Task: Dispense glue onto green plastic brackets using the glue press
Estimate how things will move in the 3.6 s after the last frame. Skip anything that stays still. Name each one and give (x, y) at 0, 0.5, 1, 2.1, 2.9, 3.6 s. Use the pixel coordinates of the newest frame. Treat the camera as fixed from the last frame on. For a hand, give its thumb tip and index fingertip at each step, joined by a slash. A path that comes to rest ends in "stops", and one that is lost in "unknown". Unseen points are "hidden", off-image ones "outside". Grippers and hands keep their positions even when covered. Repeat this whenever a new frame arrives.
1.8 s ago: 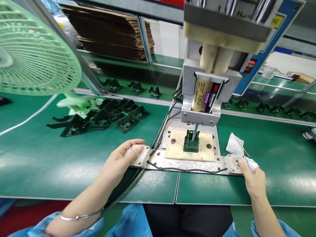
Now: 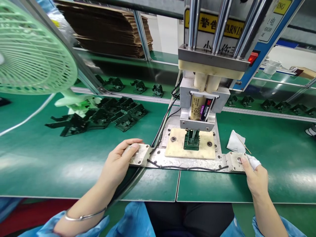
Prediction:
green plastic bracket: (192, 140) (192, 140) (192, 140) (192, 140) (188, 147) (188, 206)
white wiping cloth: (254, 162) (254, 162) (254, 162) (255, 163) (254, 163) (240, 213)
left hand: (140, 143)/(141, 142) (140, 143)/(141, 142) (140, 144)/(141, 142) (140, 143)/(141, 143) (197, 142)/(187, 144) outside/(184, 190)
right hand: (241, 157)/(241, 156) (241, 156)/(240, 156) (241, 157)/(241, 156) (241, 157)/(240, 156) (241, 157)/(239, 156) (226, 201)/(225, 199)

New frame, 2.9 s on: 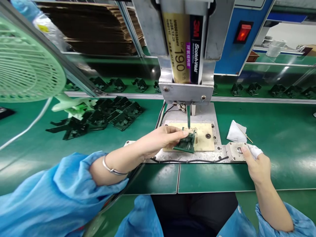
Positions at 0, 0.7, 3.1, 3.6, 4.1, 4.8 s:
green plastic bracket: (186, 141) (186, 197) hidden hidden hidden hidden
green plastic bracket: hidden hidden (150, 105) (189, 137) (189, 132) (189, 132)
white wiping cloth: (255, 151) (240, 202) (259, 158) (259, 157) (259, 157) (254, 151)
left hand: (191, 134)/(184, 138) (176, 229)/(172, 185) (158, 113)/(154, 105) (194, 139)/(191, 131) (190, 140)/(189, 125) (142, 142)/(143, 137)
right hand: (241, 146)/(240, 146) (225, 192)/(224, 189) (250, 151)/(244, 153) (250, 150)/(244, 152) (250, 150)/(244, 153) (238, 144)/(242, 150)

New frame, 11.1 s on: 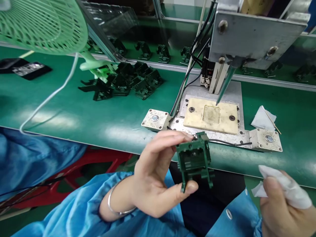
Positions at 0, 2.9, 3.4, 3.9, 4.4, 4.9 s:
green plastic bracket: hidden hidden (201, 134) (212, 109) stops
white wiping cloth: (285, 187) (278, 143) (278, 143) (278, 143) (285, 143) (278, 141)
right hand: (264, 180)/(267, 170) (267, 137)/(259, 142) (270, 138)/(260, 140) (268, 138)/(261, 143) (275, 137)/(265, 140) (264, 132)/(260, 135)

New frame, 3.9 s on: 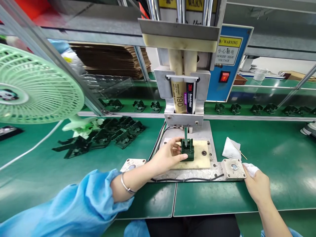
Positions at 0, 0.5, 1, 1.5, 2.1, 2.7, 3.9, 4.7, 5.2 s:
left hand: (188, 155)/(185, 141) (157, 152)/(152, 139) (139, 160)/(139, 157) (138, 160)/(139, 158) (138, 160)/(139, 158) (138, 160)/(139, 158) (138, 160)/(139, 158) (137, 161)/(139, 158) (141, 159)/(137, 152)
right hand: (242, 166)/(240, 172) (244, 164)/(242, 168) (234, 162)/(237, 164) stops

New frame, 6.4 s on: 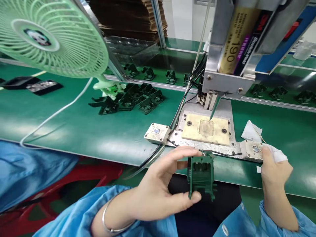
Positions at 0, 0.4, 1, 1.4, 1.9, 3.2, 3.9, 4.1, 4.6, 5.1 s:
green plastic bracket: (201, 176) (211, 197) (210, 200) (208, 204) (208, 200) (204, 185) hidden hidden hidden hidden
white wiping cloth: (277, 155) (245, 218) (232, 212) (231, 219) (229, 216) (246, 199) (270, 157) stops
left hand: (196, 194)/(199, 152) (203, 219)/(212, 171) (207, 230)/(219, 170) outside/(219, 172) (202, 231)/(214, 165) (198, 210)/(207, 155) unknown
right hand: (263, 146)/(264, 147) (224, 211)/(222, 215) (213, 217)/(224, 217) (213, 222)/(223, 221) (206, 216)/(220, 220) (231, 205)/(234, 205) (259, 150)/(254, 151) stops

